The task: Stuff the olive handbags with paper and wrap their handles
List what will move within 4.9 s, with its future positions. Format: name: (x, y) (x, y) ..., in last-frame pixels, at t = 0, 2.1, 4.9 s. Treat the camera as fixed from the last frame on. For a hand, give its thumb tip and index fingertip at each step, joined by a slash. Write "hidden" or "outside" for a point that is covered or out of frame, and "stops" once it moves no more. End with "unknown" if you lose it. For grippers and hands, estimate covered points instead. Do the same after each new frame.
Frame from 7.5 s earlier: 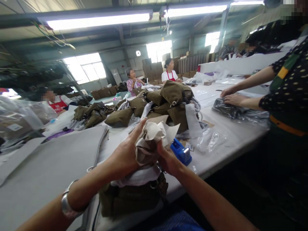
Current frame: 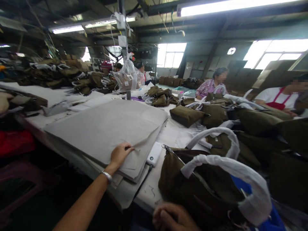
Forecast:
olive handbag with white-wrapped handles: (202, 189) (202, 189) outside
large grey sheet of stuffing paper: (108, 128) (132, 157) (217, 189)
left hand: (133, 148)/(132, 149) (119, 142)/(116, 142) unknown

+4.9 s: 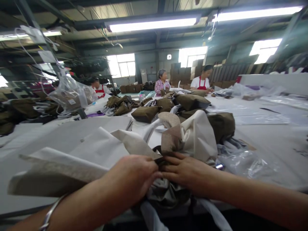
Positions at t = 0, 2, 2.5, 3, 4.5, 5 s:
olive handbag with white-wrapped handles: (166, 196) (161, 192) (163, 186) (164, 189) (157, 191) (131, 229)
large grey sheet of stuffing paper: (144, 157) (144, 146) (149, 151) (146, 160) (144, 153) (159, 143)
coiled dark strap: hidden (169, 160) (158, 154) (152, 154) hidden hidden
right hand: (173, 183)/(160, 178) (165, 172)/(153, 169) (194, 149)/(182, 150) (165, 137)/(158, 136) (158, 182)/(144, 164) (155, 167)/(153, 155)

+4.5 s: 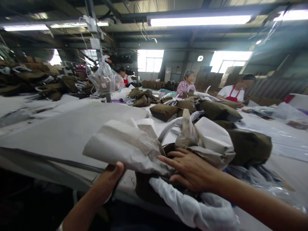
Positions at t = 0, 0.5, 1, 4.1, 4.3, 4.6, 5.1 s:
olive handbag with white-wrapped handles: (171, 186) (155, 207) (155, 207) (150, 187) (151, 180) (164, 187) (181, 183)
large grey sheet of stuffing paper: (161, 148) (185, 142) (179, 164) hidden (194, 147) (194, 145) (203, 133)
right hand: (170, 179)/(159, 157) (172, 164)/(171, 152) (171, 194)/(160, 188) unknown

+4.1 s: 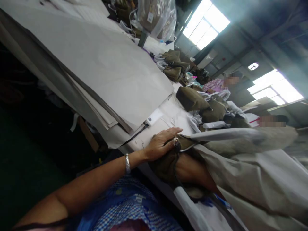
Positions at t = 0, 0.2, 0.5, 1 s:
olive handbag with white-wrapped handles: (180, 170) (184, 165) (219, 191) (229, 193)
large grey sheet of stuffing paper: hidden (283, 179) (276, 173) (266, 159)
left hand: (177, 142)/(182, 131) (176, 128)/(176, 123) (239, 162)/(238, 158) (265, 170)/(290, 153)

